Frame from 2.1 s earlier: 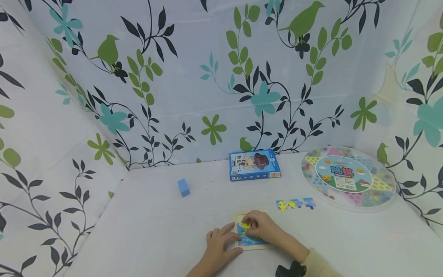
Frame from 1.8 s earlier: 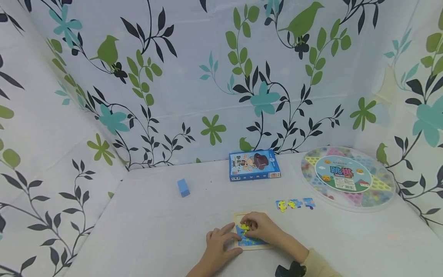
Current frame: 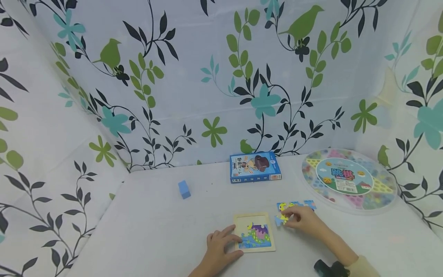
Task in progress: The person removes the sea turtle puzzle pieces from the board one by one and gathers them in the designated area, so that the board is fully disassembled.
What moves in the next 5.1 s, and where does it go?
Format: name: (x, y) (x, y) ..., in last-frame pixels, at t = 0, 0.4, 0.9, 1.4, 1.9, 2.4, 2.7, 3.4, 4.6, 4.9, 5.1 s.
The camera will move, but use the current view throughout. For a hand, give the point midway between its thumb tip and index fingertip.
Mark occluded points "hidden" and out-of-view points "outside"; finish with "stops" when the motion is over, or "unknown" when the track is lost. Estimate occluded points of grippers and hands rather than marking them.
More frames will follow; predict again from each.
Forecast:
right hand: (278, 218) (282, 220) (284, 223) (283, 223) (282, 222) (260, 218) (248, 223) stops

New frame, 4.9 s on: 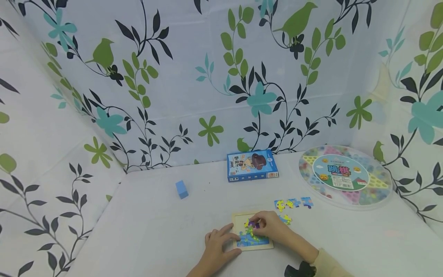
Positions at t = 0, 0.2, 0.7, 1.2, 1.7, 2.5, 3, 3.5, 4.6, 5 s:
yellow, purple and green puzzle piece: (251, 227) (251, 224) (266, 218) (289, 217) (297, 218) stops
right hand: (247, 225) (248, 223) (264, 216) (287, 214) (294, 214) (296, 216) (287, 212) (267, 215) (257, 228) (257, 228)

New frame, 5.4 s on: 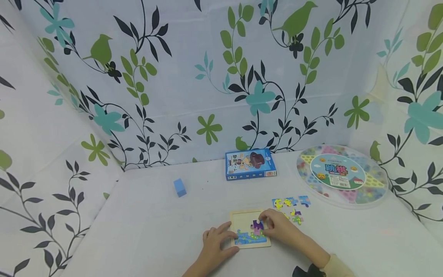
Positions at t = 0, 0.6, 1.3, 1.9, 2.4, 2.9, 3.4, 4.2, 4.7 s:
purple, pink and blue puzzle piece: (258, 225) (258, 226) (256, 225) (261, 218) (286, 213) (301, 210) (306, 213) (313, 214) (312, 215)
right hand: (257, 225) (256, 225) (255, 224) (261, 219) (283, 212) (301, 211) (305, 213) (311, 212) (310, 213)

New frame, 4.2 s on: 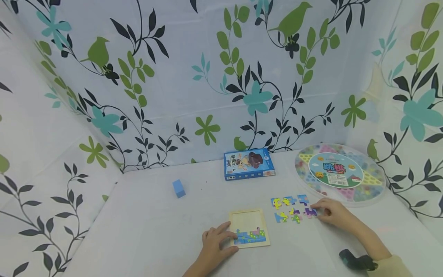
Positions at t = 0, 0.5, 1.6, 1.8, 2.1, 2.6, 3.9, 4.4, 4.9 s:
right hand: (310, 211) (308, 212) (269, 202) (254, 205) (238, 222) (235, 233) stops

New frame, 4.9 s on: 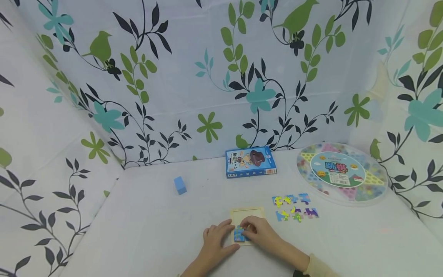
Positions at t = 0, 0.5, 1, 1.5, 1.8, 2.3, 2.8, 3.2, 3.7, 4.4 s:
blue corner puzzle piece: (239, 235) (240, 235) (260, 231) (282, 234) (286, 235) stops
right hand: (237, 229) (238, 229) (257, 226) (280, 228) (282, 229) (284, 231) (282, 232) (280, 231) (262, 218) (242, 231)

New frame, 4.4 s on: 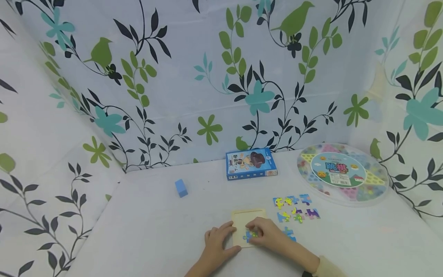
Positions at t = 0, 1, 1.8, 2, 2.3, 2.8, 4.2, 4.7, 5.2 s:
blue and green puzzle piece: (251, 236) (250, 235) (250, 237) (250, 237) (250, 237) (263, 227) (306, 232) stops
right hand: (243, 233) (243, 236) (242, 236) (242, 237) (242, 236) (256, 225) (286, 223) (256, 232) (255, 235)

